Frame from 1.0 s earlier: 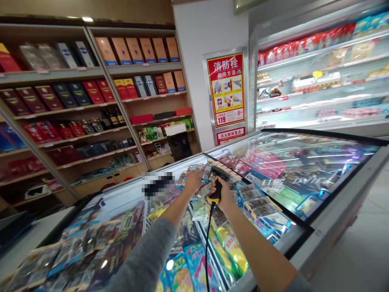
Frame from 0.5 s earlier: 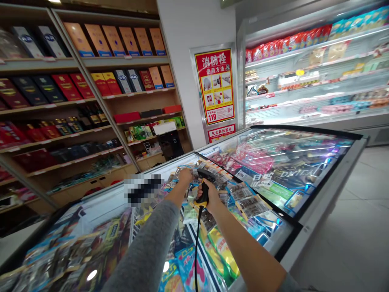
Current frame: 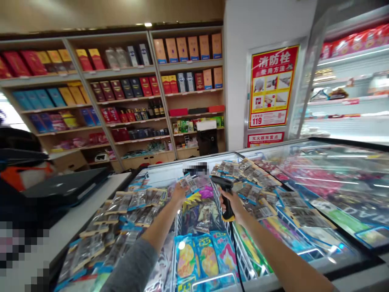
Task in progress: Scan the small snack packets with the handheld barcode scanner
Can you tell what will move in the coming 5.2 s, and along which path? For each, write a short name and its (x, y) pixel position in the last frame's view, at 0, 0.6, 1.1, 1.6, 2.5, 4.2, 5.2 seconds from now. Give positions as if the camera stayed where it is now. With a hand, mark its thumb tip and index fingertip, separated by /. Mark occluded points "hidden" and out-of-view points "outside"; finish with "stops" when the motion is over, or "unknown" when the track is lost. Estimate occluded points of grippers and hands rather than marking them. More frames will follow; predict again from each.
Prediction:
black and yellow barcode scanner: (226, 192) (193, 208) (193, 207) (165, 208) (211, 187) (192, 204) (183, 208)
small clear snack packet with blue edge: (189, 182) (172, 191) (159, 189) (145, 186) hidden hidden hidden
left hand: (191, 185)/(187, 182) (174, 194)/(172, 190) unknown
right hand: (220, 190)/(221, 191) (189, 220)/(192, 219) (188, 219)/(192, 220) (156, 207)/(163, 208) (205, 186)/(209, 187) (187, 214)/(190, 213) (174, 211)/(180, 210)

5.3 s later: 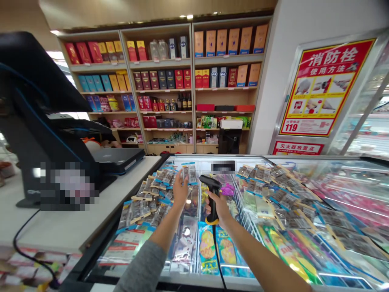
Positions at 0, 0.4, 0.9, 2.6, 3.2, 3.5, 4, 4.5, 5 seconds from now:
black and yellow barcode scanner: (212, 191) (170, 185) (182, 187) (288, 181) (228, 191) (227, 197) (227, 198) (210, 194) (172, 189)
small clear snack packet with blue edge: (190, 174) (156, 181) (164, 180) hidden hidden hidden hidden hidden hidden
small clear snack packet with blue edge: hidden hidden hidden (259, 164) (208, 180) (205, 181) (206, 181) (191, 172) (155, 178)
left hand: (188, 176)/(184, 170) (155, 181)/(156, 176) (170, 183)/(170, 173) (258, 168)/(257, 167) (210, 184)/(207, 179) (206, 184)/(204, 178) (205, 184)/(203, 178) (187, 175)/(182, 167) (153, 181)/(156, 175)
right hand: (206, 191)/(208, 192) (164, 182)/(168, 186) (177, 184)/(181, 188) (286, 175)/(283, 180) (224, 195)/(226, 196) (223, 207)/(226, 206) (222, 208)/(226, 210) (204, 195)/(207, 196) (165, 187)/(170, 190)

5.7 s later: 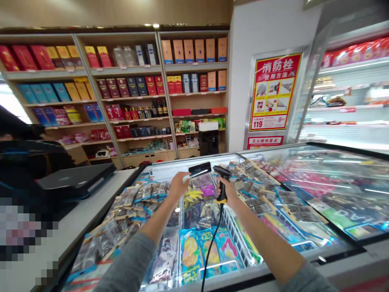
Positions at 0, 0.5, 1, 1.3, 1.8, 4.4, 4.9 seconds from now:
black and yellow barcode scanner: (222, 179) (243, 182) (236, 181) (214, 190) (207, 198) (239, 178) (220, 187)
small clear snack packet with blue edge: hidden (228, 179) (216, 178) (188, 186) (187, 186) hidden hidden
left hand: (187, 179)/(191, 174) (228, 183)/(226, 182) (212, 179)/(209, 177) (191, 187)/(185, 184) (188, 188)/(183, 185) unknown
right hand: (217, 176)/(220, 179) (239, 178)/(240, 181) (231, 179)/(232, 182) (211, 199)/(214, 199) (205, 211)/(209, 209) (236, 174)/(237, 178) (216, 192)/(218, 193)

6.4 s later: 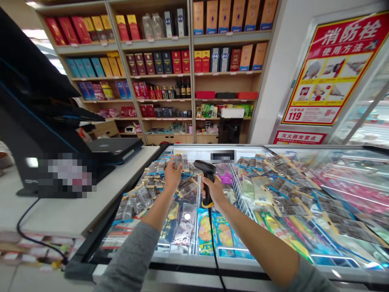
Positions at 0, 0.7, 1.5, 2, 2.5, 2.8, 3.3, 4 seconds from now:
black and yellow barcode scanner: (207, 175) (179, 174) (269, 169) (264, 170) (235, 181) (227, 186) (227, 186) (206, 178)
small clear snack packet with blue edge: (177, 161) (163, 166) hidden hidden hidden hidden hidden hidden
small clear snack packet with blue edge: hidden hidden (245, 160) (240, 161) (209, 170) (207, 172) (207, 171) (190, 161)
left hand: (182, 164)/(176, 155) (161, 166)/(165, 160) (243, 158)/(242, 159) (241, 162)/(239, 162) (207, 172)/(207, 173) (205, 172)/(206, 173) (205, 172)/(205, 176) (189, 163)/(186, 155)
right hand: (200, 177)/(204, 178) (172, 172)/(177, 175) (267, 163)/(264, 169) (260, 168)/(260, 171) (230, 186)/(232, 187) (224, 195)/(227, 196) (223, 196)/(227, 198) (201, 177)/(204, 179)

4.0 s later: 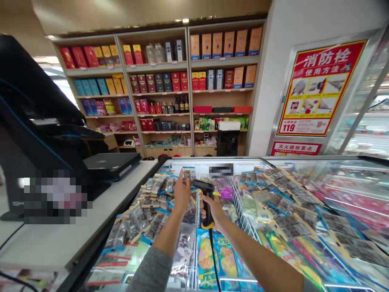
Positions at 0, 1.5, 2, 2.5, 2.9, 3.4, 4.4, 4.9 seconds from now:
black and yellow barcode scanner: (205, 195) (277, 183) (261, 185) (227, 201) (225, 205) stops
small clear snack packet with blue edge: hidden hidden (228, 172) (206, 185) stops
right hand: (200, 195)/(203, 196) (278, 177)/(274, 181) (257, 181)/(257, 186) (224, 211)/(226, 212) (222, 215)/(225, 217) (221, 216)/(226, 219) (222, 219)/(226, 222) (222, 219)/(224, 221)

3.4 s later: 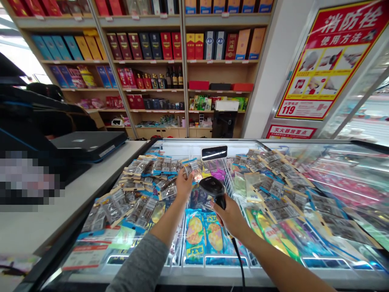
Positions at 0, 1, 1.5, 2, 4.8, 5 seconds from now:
black and yellow barcode scanner: (215, 190) (214, 192) (214, 192) (199, 195) (218, 183) (217, 188)
small clear snack packet with blue edge: (194, 171) (193, 170) (193, 169) (178, 169) hidden hidden
left hand: (194, 171)/(190, 168) (194, 171)/(190, 169) (194, 171)/(190, 168) (175, 172)/(171, 164) (198, 171)/(197, 171) (197, 172)/(197, 171)
right hand: (209, 201)/(214, 203) (210, 204)/(214, 207) (210, 205)/(212, 206) (191, 199)/(195, 199) (214, 195)/(217, 195) (213, 200)/(218, 202)

